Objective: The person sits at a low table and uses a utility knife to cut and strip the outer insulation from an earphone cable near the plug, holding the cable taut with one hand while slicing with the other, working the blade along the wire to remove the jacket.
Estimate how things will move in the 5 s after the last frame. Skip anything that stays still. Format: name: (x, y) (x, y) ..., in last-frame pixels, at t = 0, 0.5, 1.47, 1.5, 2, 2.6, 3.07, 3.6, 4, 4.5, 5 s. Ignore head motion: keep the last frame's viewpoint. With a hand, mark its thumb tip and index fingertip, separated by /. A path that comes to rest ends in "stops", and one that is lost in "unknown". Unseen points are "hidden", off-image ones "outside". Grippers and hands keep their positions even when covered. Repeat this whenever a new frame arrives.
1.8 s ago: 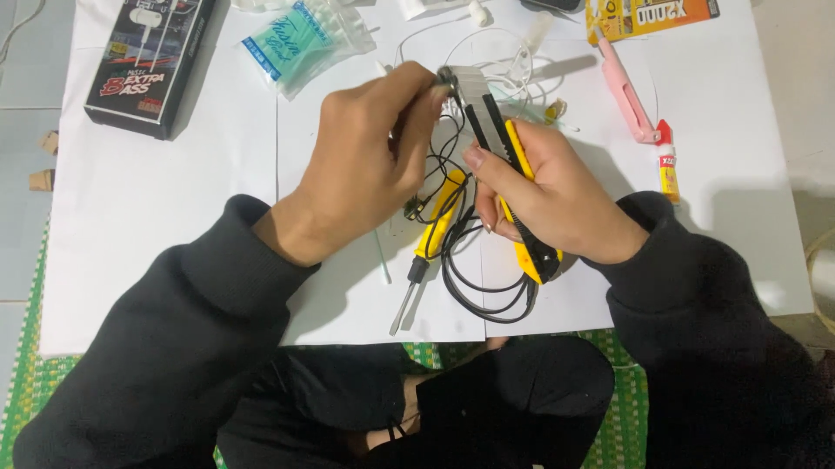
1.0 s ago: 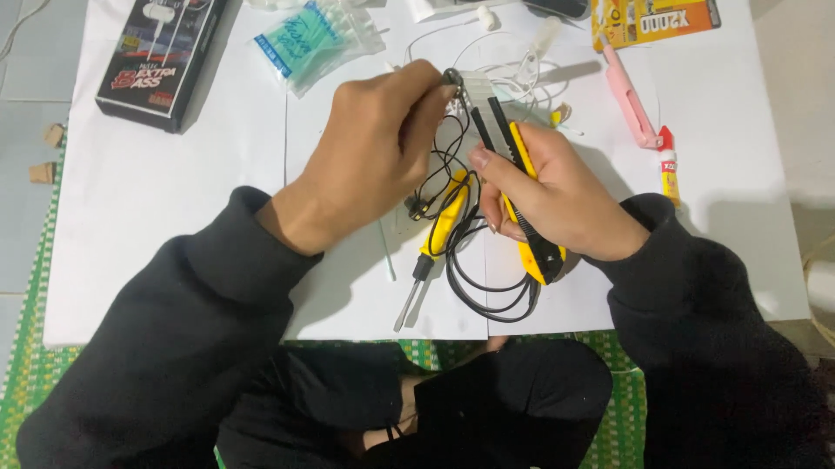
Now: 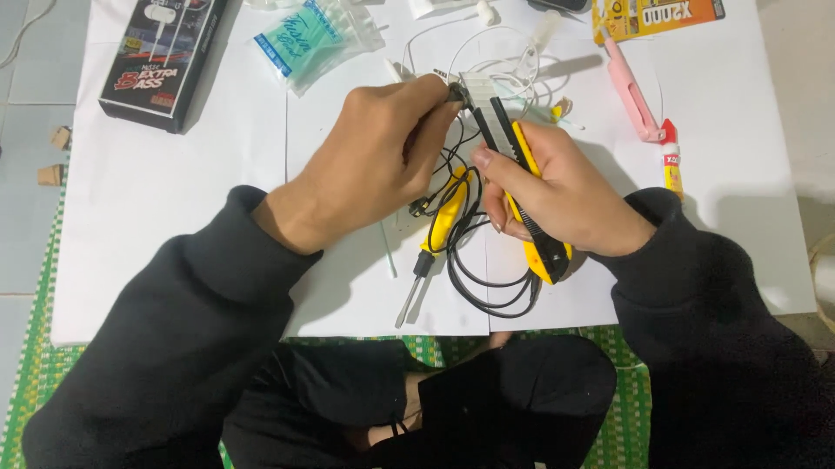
left hand: (450, 112)/(442, 123) (445, 98)/(442, 109) (446, 103)/(442, 115) (443, 98)/(440, 111) (452, 113)/(443, 126) (451, 103)/(448, 115) (453, 105)/(457, 114) (461, 108)/(459, 116) (463, 110)/(457, 124) (447, 96)/(446, 107) (449, 105)/(444, 115)

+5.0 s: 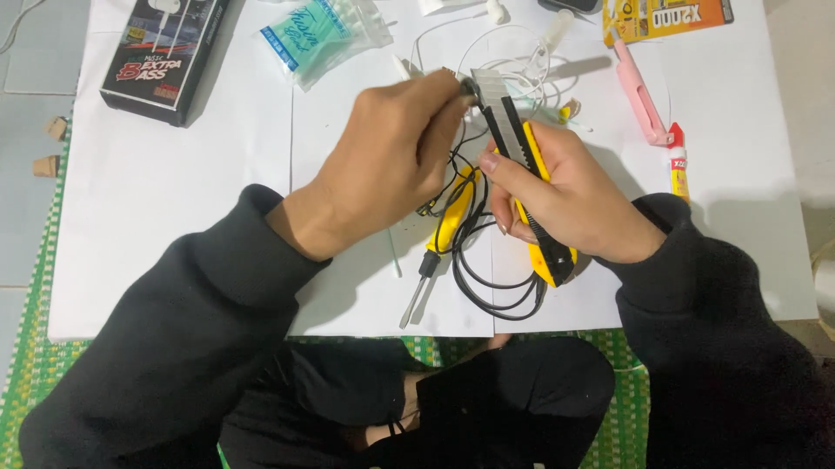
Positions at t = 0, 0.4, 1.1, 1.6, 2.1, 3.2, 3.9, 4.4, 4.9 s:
yellow and black utility knife: (524, 179) (525, 179) (531, 168) (546, 145) (536, 147) (534, 145) (534, 147) (540, 144) (546, 142)
left hand: (459, 106)/(454, 116) (461, 108)/(455, 121) (462, 108)/(468, 103) (464, 118)/(477, 106) (474, 130)/(473, 144) (460, 132)/(471, 108) (457, 139)/(487, 123) (464, 141)/(489, 129) (479, 147)/(487, 126)
right hand: (489, 166)/(488, 171) (491, 167)/(490, 171) (494, 160)/(497, 157) (505, 145)/(508, 132) (494, 150)/(502, 136) (494, 147)/(497, 138) (494, 150)/(498, 140) (500, 143)/(500, 135) (507, 139)/(505, 128)

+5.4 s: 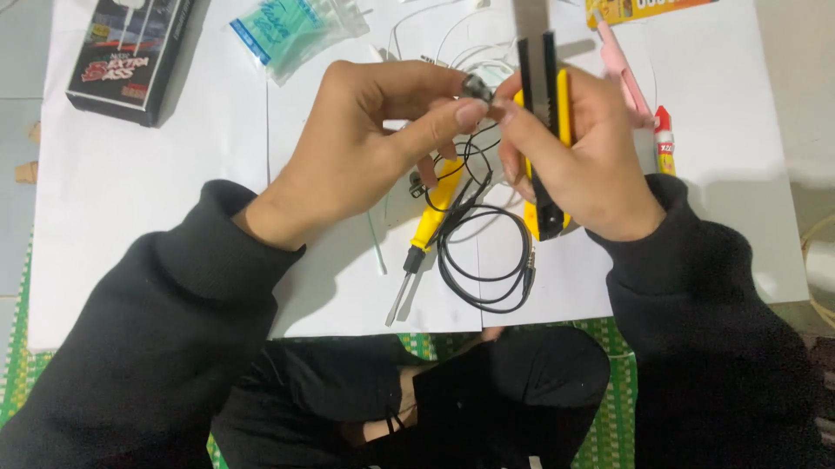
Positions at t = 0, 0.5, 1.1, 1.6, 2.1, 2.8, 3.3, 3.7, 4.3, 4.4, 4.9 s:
yellow and black utility knife: (541, 120) (538, 120) (533, 135) (516, 151) stops
left hand: (474, 133)/(475, 112) (466, 116)/(473, 106) (448, 87)/(442, 72) (446, 88)/(436, 77) (446, 85)/(433, 81) (446, 97)/(430, 95) (440, 86)/(431, 84) (436, 86)/(428, 83) (443, 96)/(429, 96) (436, 87)/(430, 83) (439, 89)/(431, 85)
right hand: (500, 122)/(497, 106) (493, 120)/(492, 107) (494, 127)/(493, 117) (482, 147)/(478, 146) (482, 143)/(482, 146) (485, 148)/(482, 152) (483, 150)/(478, 153) (481, 147)/(484, 161) stops

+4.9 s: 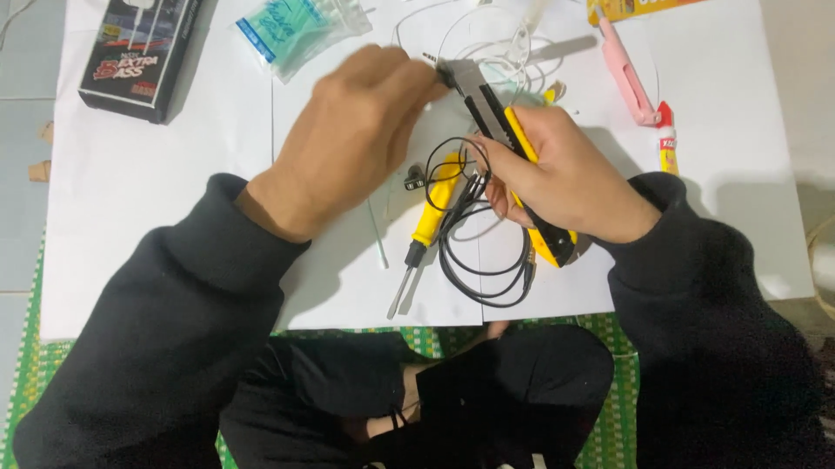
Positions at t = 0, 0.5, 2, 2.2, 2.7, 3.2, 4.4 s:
left hand: (437, 96)/(429, 92) (438, 114)/(428, 106) (434, 102)/(422, 98) (433, 93)/(421, 90) (430, 86)/(420, 82) (434, 93)/(421, 89) (436, 95)/(422, 91)

